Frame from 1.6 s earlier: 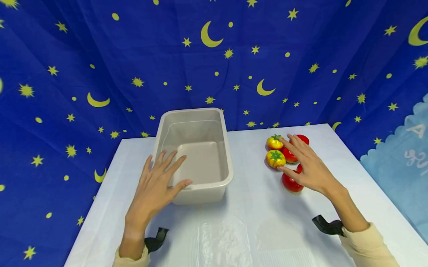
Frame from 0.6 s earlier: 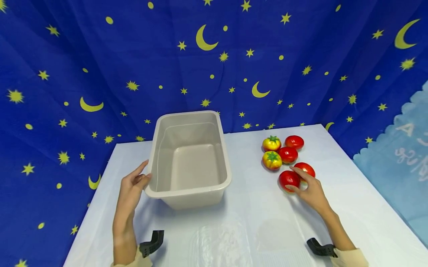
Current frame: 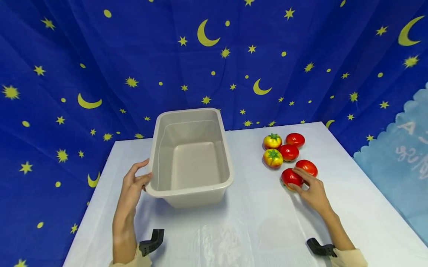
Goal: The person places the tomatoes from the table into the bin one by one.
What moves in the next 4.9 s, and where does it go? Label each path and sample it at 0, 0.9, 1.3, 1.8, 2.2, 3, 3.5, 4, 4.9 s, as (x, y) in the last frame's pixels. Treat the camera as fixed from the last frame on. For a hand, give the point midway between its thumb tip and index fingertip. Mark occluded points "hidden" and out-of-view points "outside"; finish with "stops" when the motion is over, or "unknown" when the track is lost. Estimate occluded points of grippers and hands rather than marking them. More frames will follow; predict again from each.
red toy tomato: (292, 178) (288, 164) (274, 152) (252, 143) (235, 141) (203, 146) (203, 161) (198, 180) (198, 180)
right hand: (290, 178) (288, 162) (274, 152) (254, 144) (237, 141) (202, 145) (200, 146) (219, 142) (281, 142)

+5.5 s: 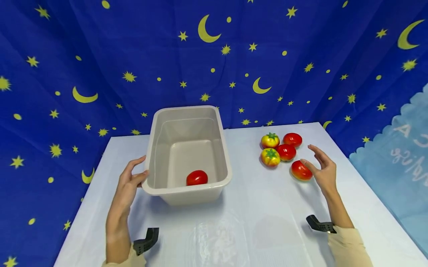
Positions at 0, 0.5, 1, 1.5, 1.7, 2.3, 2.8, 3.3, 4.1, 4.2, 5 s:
red-orange toy tomato: (302, 171) (302, 171) (303, 171) (298, 157) (289, 152) (257, 132) (238, 125) (219, 125) (202, 133) (200, 134) (187, 157)
right hand: (305, 153) (299, 165) (300, 165) (295, 153) (285, 147) (254, 129) (238, 122) (220, 124) (201, 132) (200, 133) (205, 133)

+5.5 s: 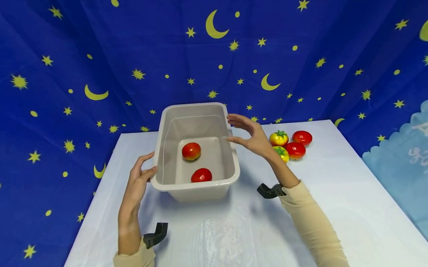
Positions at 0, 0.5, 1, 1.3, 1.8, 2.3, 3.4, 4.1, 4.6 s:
right hand: (227, 127) (252, 131) (272, 137) (278, 140) (280, 146) (280, 152) (275, 158) stops

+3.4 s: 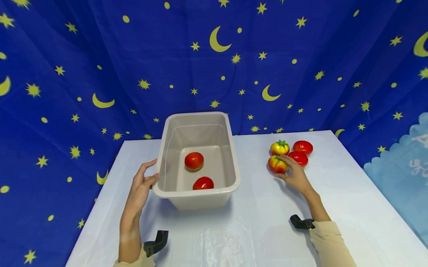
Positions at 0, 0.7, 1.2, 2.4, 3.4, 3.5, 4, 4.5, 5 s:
yellow-topped red toy tomato: (278, 165) (277, 165) (276, 164) (266, 150) (253, 137) (251, 136) (241, 134) (220, 136) (213, 140)
right hand: (276, 166) (277, 166) (276, 166) (267, 151) (255, 138) (253, 137) (245, 137) (223, 138) (216, 143)

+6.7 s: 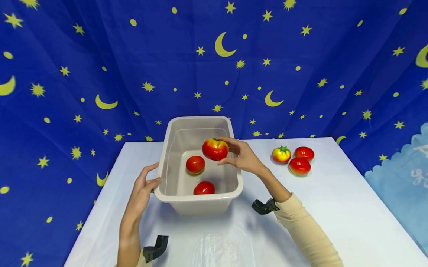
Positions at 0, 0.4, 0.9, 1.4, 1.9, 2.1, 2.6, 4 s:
right hand: (216, 151) (215, 153) (233, 145) (253, 138) (267, 138) (271, 140) (275, 144) (273, 155)

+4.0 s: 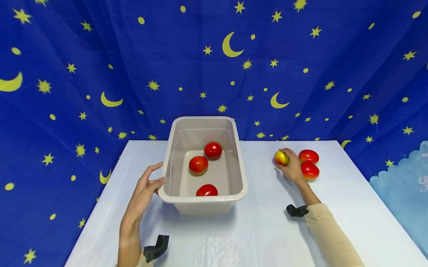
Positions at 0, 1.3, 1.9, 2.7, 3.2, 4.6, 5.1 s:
yellow-topped red toy tomato: (282, 158) (271, 147) (258, 139) (247, 136) (243, 133) (217, 171) (217, 171)
right hand: (277, 157) (268, 144) (255, 136) (246, 133) (240, 130) (225, 141) (238, 139)

